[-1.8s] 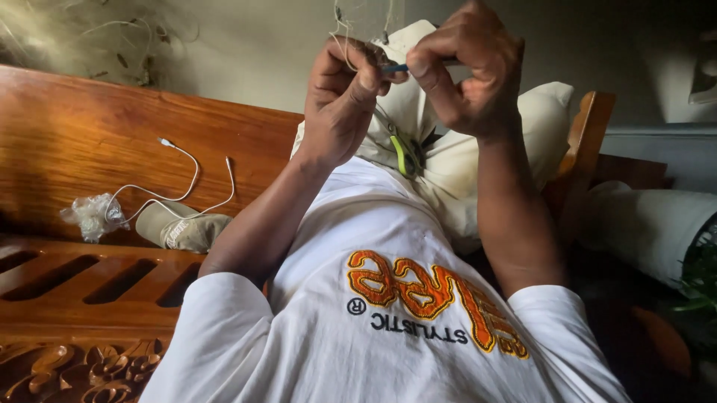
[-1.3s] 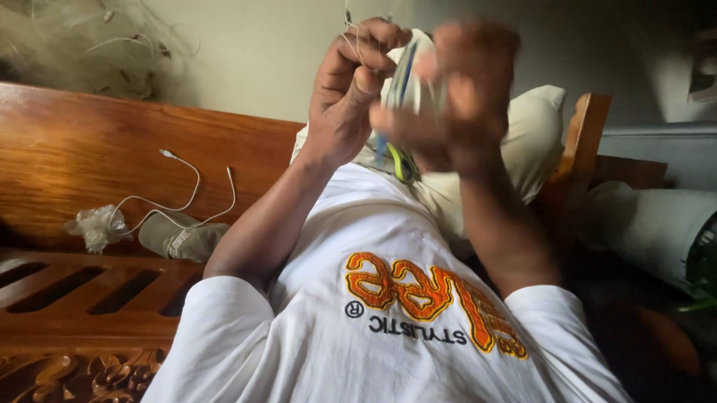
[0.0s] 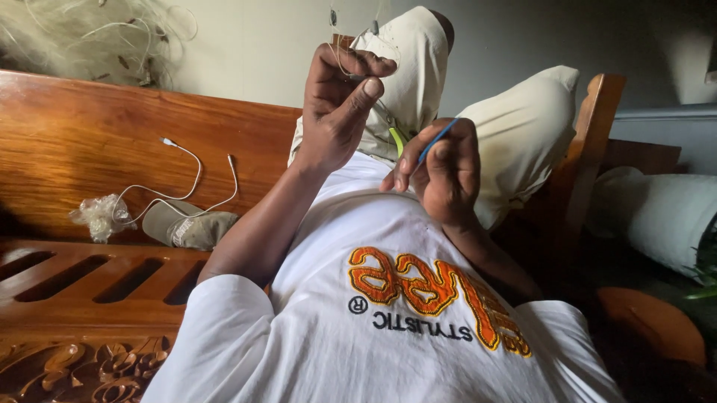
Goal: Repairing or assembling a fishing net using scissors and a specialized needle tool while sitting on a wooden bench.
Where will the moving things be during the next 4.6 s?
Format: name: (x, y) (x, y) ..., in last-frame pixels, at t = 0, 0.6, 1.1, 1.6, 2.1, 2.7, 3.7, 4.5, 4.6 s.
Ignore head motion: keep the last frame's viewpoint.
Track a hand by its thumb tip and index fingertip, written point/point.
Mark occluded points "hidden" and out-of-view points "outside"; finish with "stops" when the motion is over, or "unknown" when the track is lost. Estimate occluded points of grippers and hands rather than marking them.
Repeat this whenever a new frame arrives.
blue netting needle: (435, 141) (632, 210) (617, 126) (505, 111) (390, 64) (483, 53) (383, 70) (418, 152) (466, 213)
fishing net line with weights: (350, 72) (349, 67) (335, 58) (325, 60) (335, 68) (354, 70) (314, 73) (321, 74) (314, 75)
left hand: (375, 85)/(358, 76) (373, 79)/(356, 75) (353, 68)/(336, 60) (353, 59)/(326, 63) (345, 71)/(342, 69) (379, 76)/(370, 74) (358, 97)/(312, 67) (344, 72)/(324, 76) (337, 71)/(316, 74)
right hand: (440, 146)/(429, 136) (650, 239)/(674, 202) (624, 129)/(620, 119) (502, 125)/(494, 109) (399, 66)/(398, 61) (494, 51)/(486, 39) (391, 75)/(386, 65) (409, 142)/(401, 139) (435, 212)/(443, 196)

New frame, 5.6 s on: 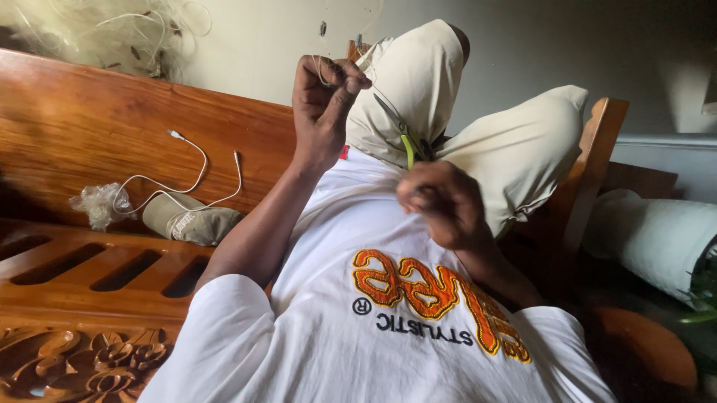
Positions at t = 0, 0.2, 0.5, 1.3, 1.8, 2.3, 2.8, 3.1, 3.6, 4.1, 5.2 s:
blue netting needle: (423, 193) (430, 185) (392, 199) (383, 51) (380, 51) outside (479, 178) (453, 140) (406, 55) (397, 57) (382, 82)
fishing net line with weights: (330, 82) (335, 85) (337, 85) (322, 52) (337, 45) (334, 55) (333, 74) (339, 76) (339, 74) (335, 71) (351, 63)
left hand: (354, 82)/(336, 84) (361, 86)/(340, 86) (372, 101)/(341, 86) (327, 48)/(321, 69) (348, 49)/(341, 59) (347, 55)/(339, 63) (360, 78)/(333, 76) (367, 81)/(342, 78) (367, 83)/(341, 71) (363, 82)/(340, 69) (367, 73)/(356, 64)
right hand: (416, 194)/(405, 190) (427, 191)/(414, 185) (397, 207)/(380, 198) (395, 50)/(390, 36) (380, 63)/(378, 18) (535, 2)/outside (469, 190)/(460, 174) (450, 158)/(451, 142) (419, 47)/(414, 45) (410, 42)/(411, 41) (369, 84)/(361, 80)

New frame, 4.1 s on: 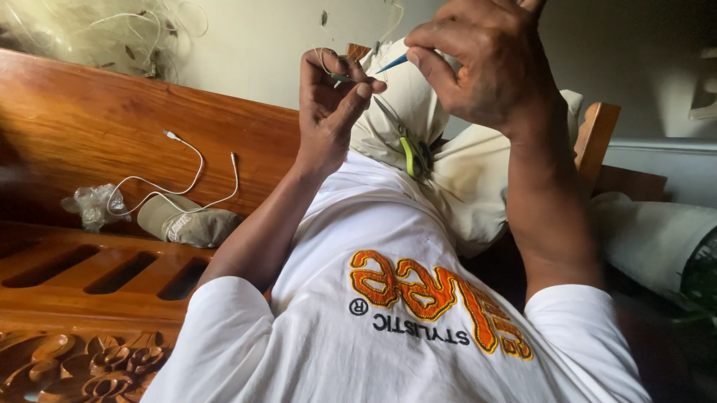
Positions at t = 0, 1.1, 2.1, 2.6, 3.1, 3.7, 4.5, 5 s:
blue netting needle: (399, 62) (384, 86) (391, 60) (382, 57) (376, 66) (406, 72) (399, 29) (399, 37)
fishing net line with weights: (338, 75) (354, 67) (332, 69) stops
left hand: (366, 87)/(342, 73) (370, 78)/(359, 68) (348, 62)/(333, 69) (345, 65)/(332, 72) (361, 84)/(337, 72) (362, 88)/(332, 75) (367, 85)/(333, 76) (368, 84)/(335, 74)
right hand: (412, 47)/(413, 47) (371, 89)/(364, 84) (402, 54)/(404, 47) (391, 53)/(398, 49) (380, 70)/(367, 49) (389, 87)/(401, 76) (370, 38)/(361, 53) (367, 43)/(353, 56)

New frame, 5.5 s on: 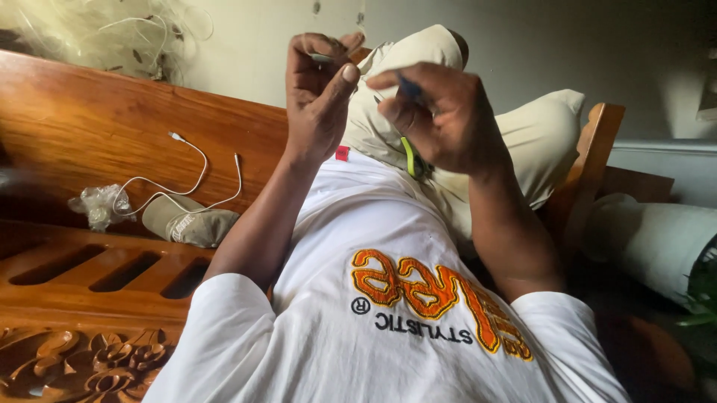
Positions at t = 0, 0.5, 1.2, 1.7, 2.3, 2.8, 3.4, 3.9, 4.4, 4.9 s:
blue netting needle: (408, 86) (377, 131) (379, 70) (405, 73) (378, 73) (399, 118) (423, 169) (404, 116) (389, 73) (388, 73)
fishing net line with weights: (324, 58) (313, 65) (320, 69) (330, 70) (347, 62) (334, 65) (334, 76) (330, 77) (324, 73) (339, 64)
left hand: (355, 73)/(332, 56) (362, 76)/(323, 65) (338, 63)/(331, 74) (347, 68)/(341, 73) (364, 72)/(359, 70) (355, 63)/(348, 70) (370, 67)/(342, 84) (356, 79)/(344, 77) (341, 64)/(339, 77) (352, 60)/(354, 70)
right hand: (383, 102)/(373, 86) (357, 164)/(353, 118) (393, 64)/(393, 57) (388, 65)/(386, 64) (365, 77)/(364, 66) unknown

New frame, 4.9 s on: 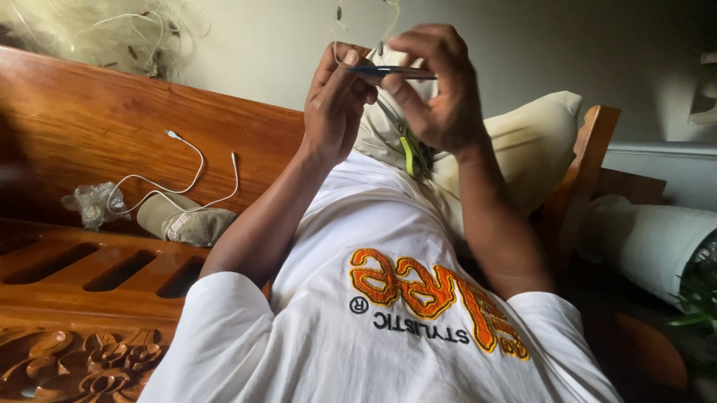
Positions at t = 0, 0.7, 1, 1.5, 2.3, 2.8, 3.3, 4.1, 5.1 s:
blue netting needle: (390, 72) (539, 31) (534, 124) (428, 158) (395, 63) (406, 60) (382, 72) (480, 144) (377, 99)
fishing net line with weights: (341, 62) (338, 67) (337, 76) (348, 78) (337, 76) (336, 75) (354, 61) (334, 74) (356, 55)
left hand: (353, 58)/(355, 68) (354, 61)/(357, 71) (368, 73)/(349, 82) (381, 81)/(358, 84) (355, 71)/(351, 81) (355, 71)/(350, 77) (364, 67)/(369, 67) (364, 72)/(346, 80) (365, 70)/(384, 76)
right hand: (390, 76)/(393, 45) (521, 45)/(593, 10) (510, 133)/(522, 114) (421, 172)/(417, 162) (406, 53)/(405, 51) (408, 57)/(408, 59) (371, 84)/(364, 73) (484, 152)/(472, 146) (392, 126)/(419, 83)

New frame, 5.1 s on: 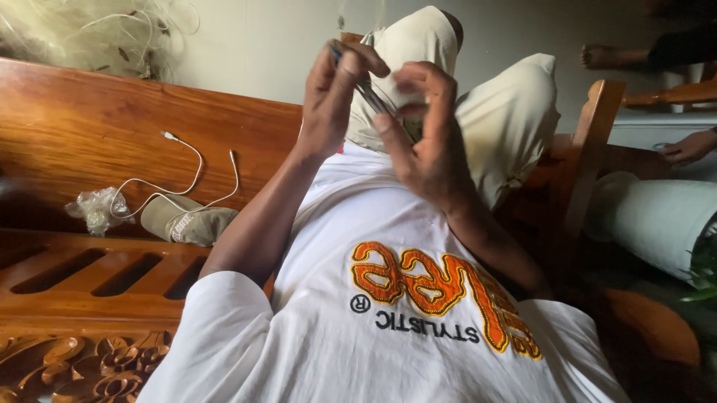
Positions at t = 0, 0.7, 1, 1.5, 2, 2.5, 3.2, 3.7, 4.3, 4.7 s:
blue netting needle: (367, 92) (347, 88) (358, 88) (371, 100) (384, 98) stops
green-handled scissors: (408, 125) (410, 140) (446, 117) (439, 106) (451, 102) (445, 104) stops
fishing net line with weights: (343, 47) (315, 46) (323, 45) (337, 45) (345, 51) stops
left hand: (353, 62)/(373, 67) (305, 52)/(322, 58) (317, 55)/(335, 62) (333, 58)/(349, 72) (351, 64)/(366, 69) (355, 64)/(366, 74) (345, 60)/(358, 71) (350, 61)/(364, 67) (356, 61)/(366, 70) (356, 62)/(367, 72)
right hand: (384, 119)/(410, 72) (421, 157)/(422, 123) (450, 135)/(461, 93) (456, 135)/(457, 88) (475, 128)/(471, 84) (467, 124)/(467, 86) (462, 123)/(466, 85) (463, 124)/(466, 82) (471, 125)/(468, 81) (462, 125)/(462, 84)

